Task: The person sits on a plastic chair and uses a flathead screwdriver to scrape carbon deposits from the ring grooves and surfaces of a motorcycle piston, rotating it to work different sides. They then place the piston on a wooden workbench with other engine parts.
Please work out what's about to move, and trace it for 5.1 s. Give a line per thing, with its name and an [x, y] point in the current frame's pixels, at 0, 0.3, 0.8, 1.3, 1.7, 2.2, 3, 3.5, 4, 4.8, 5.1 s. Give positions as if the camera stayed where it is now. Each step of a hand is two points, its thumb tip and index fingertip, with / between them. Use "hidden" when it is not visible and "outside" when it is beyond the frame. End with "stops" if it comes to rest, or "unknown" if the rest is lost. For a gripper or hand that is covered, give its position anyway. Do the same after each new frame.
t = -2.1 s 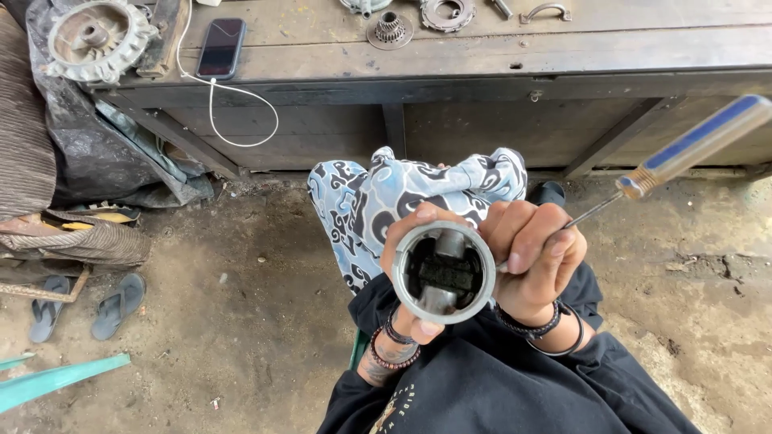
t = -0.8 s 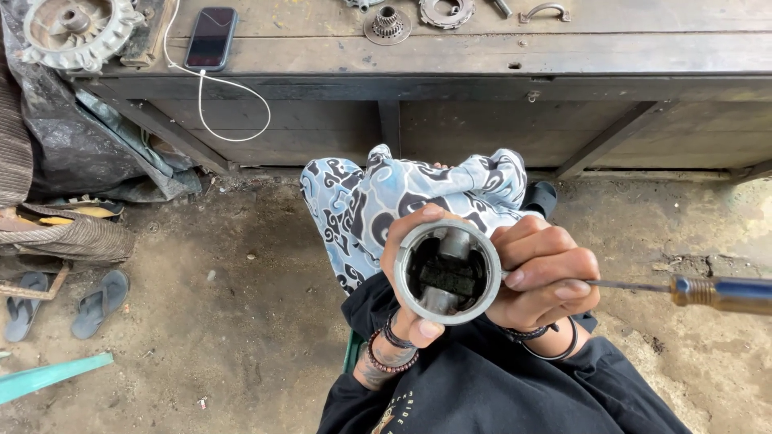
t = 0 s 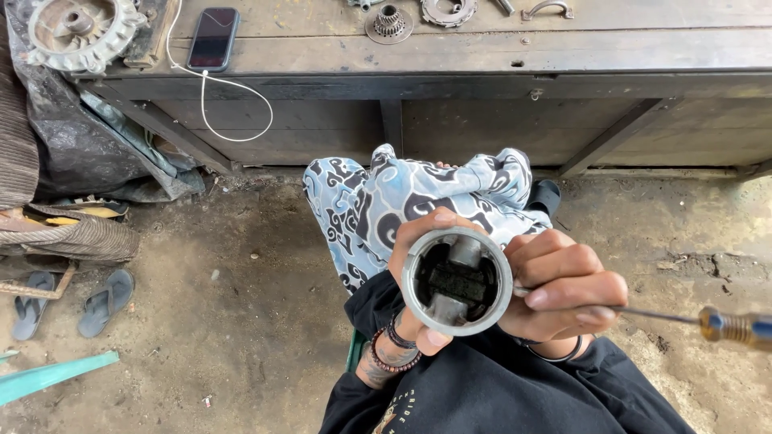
gray metal piston: [456, 281] [453, 278] [461, 278] [506, 292] [532, 286] [530, 266] [534, 282] [530, 286] [526, 293] [531, 294] [521, 299]
blue-handled flathead screwdriver: [703, 322] [688, 337] [697, 294] [756, 254] [745, 266] [598, 250] [586, 307] [577, 265] [704, 311] [640, 266] outside
left hand: [447, 325]/[451, 219] [451, 332]/[443, 216] [459, 331]/[454, 218] [496, 351]/[480, 226] [534, 310]/[526, 250] [524, 302]/[522, 230] [564, 301]/[536, 228] [559, 304]/[529, 232] [558, 343]/[521, 245] [546, 353]/[520, 228] [535, 349]/[523, 225]
right hand: [615, 308]/[546, 300] [605, 313]/[533, 297] [608, 295]/[540, 288] [691, 269]/[627, 277] [679, 197]/[652, 171] [637, 254]/[614, 260] [602, 305]/[580, 300] [593, 286]/[595, 291] [659, 268]/[624, 290] [681, 238]/[635, 256] [753, 243]/[683, 263]

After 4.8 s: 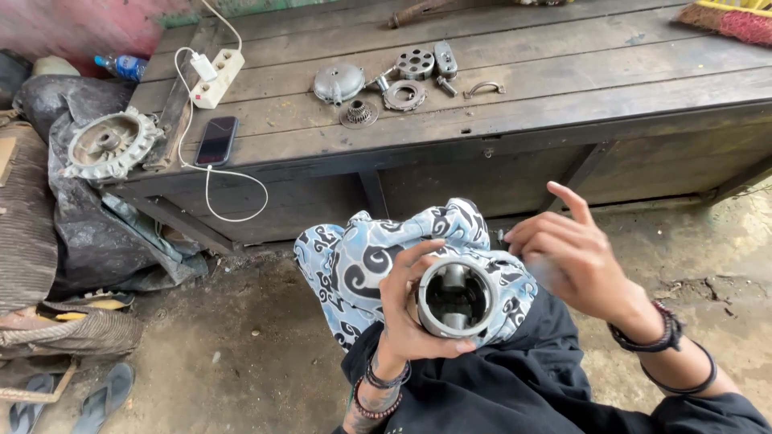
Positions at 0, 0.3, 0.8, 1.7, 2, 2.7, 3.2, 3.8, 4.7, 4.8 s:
gray metal piston: [455, 297] [445, 300] [412, 293] [414, 284] [407, 278] [423, 291] [420, 284] stops
blue-handled flathead screwdriver: [542, 268] [626, 219] [606, 260] [529, 317] [526, 318] [551, 301] [541, 312] [534, 310] [542, 297] [542, 290]
left hand: [472, 342]/[441, 248] [456, 336]/[442, 245] [391, 319]/[416, 237] [407, 311]/[407, 234] [397, 305]/[400, 231] [410, 317]/[418, 260] [406, 308]/[413, 249] [403, 298]/[408, 234] [391, 302]/[399, 230] [392, 301]/[400, 229]
right hand: [558, 240]/[540, 262] [594, 233]/[570, 260] [546, 265]/[498, 262] [460, 295]/[431, 278] [453, 283]/[435, 272] [494, 292]/[467, 276] [482, 283]/[459, 270] [471, 278]/[449, 270] [475, 288]/[446, 269] [476, 284]/[447, 265]

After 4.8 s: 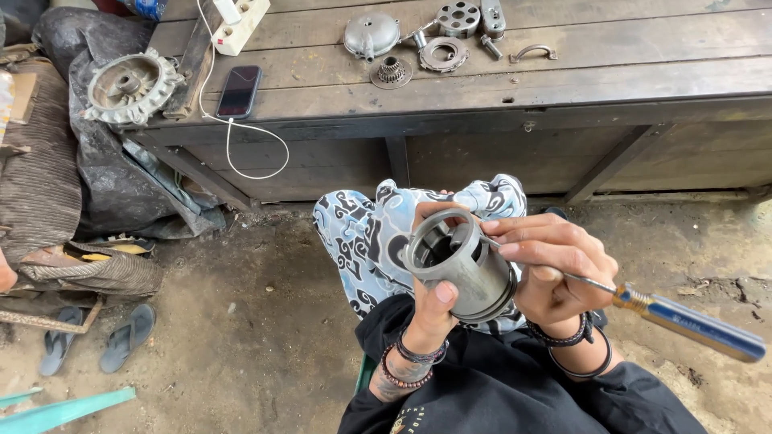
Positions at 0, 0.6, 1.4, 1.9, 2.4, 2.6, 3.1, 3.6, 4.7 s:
gray metal piston: [461, 265] [463, 271] [472, 274] [477, 305] [496, 298] [486, 284] [447, 252] [467, 251] [466, 255]
blue-handled flathead screwdriver: [622, 295] [707, 286] [731, 299] [705, 358] [686, 310] [700, 326] [638, 277] [637, 295] [566, 331]
left hand: [436, 286]/[444, 205] [445, 300]/[463, 218] [465, 299]/[471, 224] [494, 378]/[477, 274] [512, 331]/[505, 302] [495, 299]/[495, 307] [494, 286]/[430, 239] [489, 262]/[468, 226] [475, 283]/[474, 257]
right hand: [543, 280]/[501, 252] [620, 271]/[569, 249] [657, 265]/[621, 241] [597, 341]/[559, 318] [597, 309]/[559, 305] [613, 317]/[569, 307] [585, 253]/[551, 243] [575, 274]/[533, 260] [529, 344]/[509, 302]

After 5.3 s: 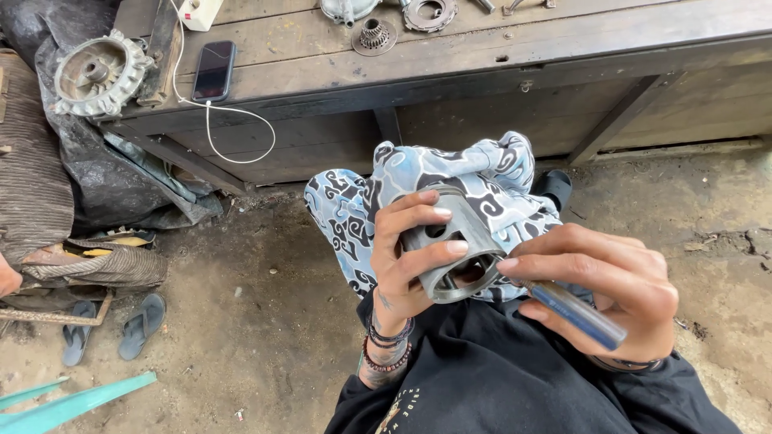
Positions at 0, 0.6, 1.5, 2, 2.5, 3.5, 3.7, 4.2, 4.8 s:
blue-handled flathead screwdriver: [531, 286] [522, 281] [505, 270] [515, 272] [526, 298] [538, 301] [543, 294] [548, 297] [521, 274]
left hand: [465, 267]/[461, 246] [464, 266]/[462, 247] [464, 249]/[455, 226] [468, 259]/[460, 232] [474, 260]/[465, 235] [475, 270]/[470, 237] [472, 272]/[468, 237] [470, 275]/[469, 238] [465, 272]/[463, 236]
right hand: [510, 311]/[507, 267] [512, 290]/[541, 276] [488, 278]/[522, 267] [509, 281]/[548, 270] [501, 280]/[502, 267] [521, 290]/[505, 279] [517, 282]/[518, 276] [527, 285]/[531, 276] [517, 283]/[524, 268]

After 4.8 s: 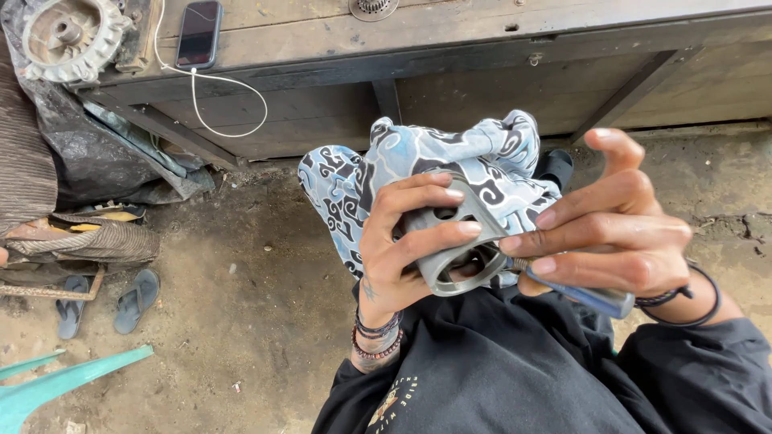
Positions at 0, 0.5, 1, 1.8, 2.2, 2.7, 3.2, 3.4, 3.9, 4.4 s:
blue-handled flathead screwdriver: [531, 270] [532, 262] [520, 283] [530, 264] [520, 258] [511, 265] [523, 276] [518, 274] [560, 293] [552, 292]
left hand: [470, 267]/[470, 228] [463, 262]/[460, 225] [473, 268]/[473, 232] [466, 257]/[469, 234] [473, 253]/[470, 231] [455, 258]/[453, 231] [466, 268]/[470, 240] [467, 263]/[471, 238] [473, 266]/[472, 236] [486, 266]/[485, 232]
right hand: [526, 279]/[534, 264] [532, 275]/[558, 260] [510, 295]/[538, 275] [524, 286]/[555, 255] [505, 277]/[533, 250] [498, 284]/[528, 262] [516, 297]/[544, 270] [511, 306]/[537, 269] [580, 307]/[553, 261] [541, 331]/[570, 285]

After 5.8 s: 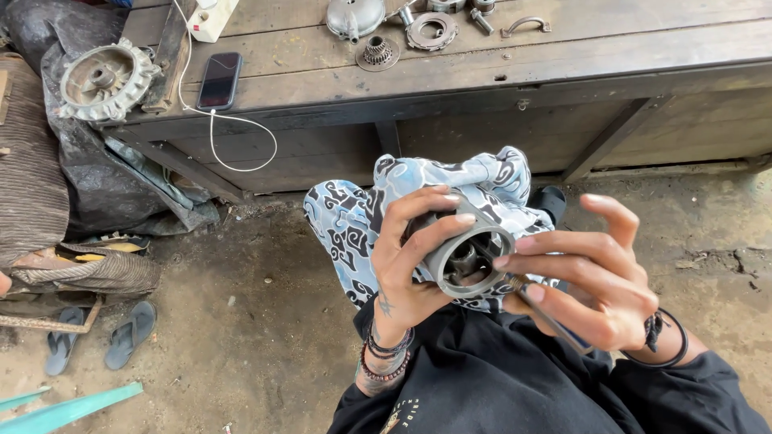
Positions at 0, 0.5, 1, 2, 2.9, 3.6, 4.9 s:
gray metal piston: [463, 248] [458, 249] [453, 241] [459, 242] [458, 248] [434, 235] [417, 239]
blue-handled flathead screwdriver: [522, 288] [525, 287] [635, 261] [632, 207] [678, 216] [632, 290] [555, 317]
left hand: [482, 261]/[466, 218] [482, 263]/[460, 214] [484, 262]/[442, 202] [480, 260]/[451, 205] [484, 271]/[451, 211] [403, 267]/[435, 179] [396, 264]/[413, 183]
right hand: [507, 309]/[528, 293] [510, 315]/[532, 299] [677, 311]/[660, 293] [674, 217]/[681, 198] [682, 246]/[717, 192] [592, 277]/[595, 257] [508, 290]/[480, 280]

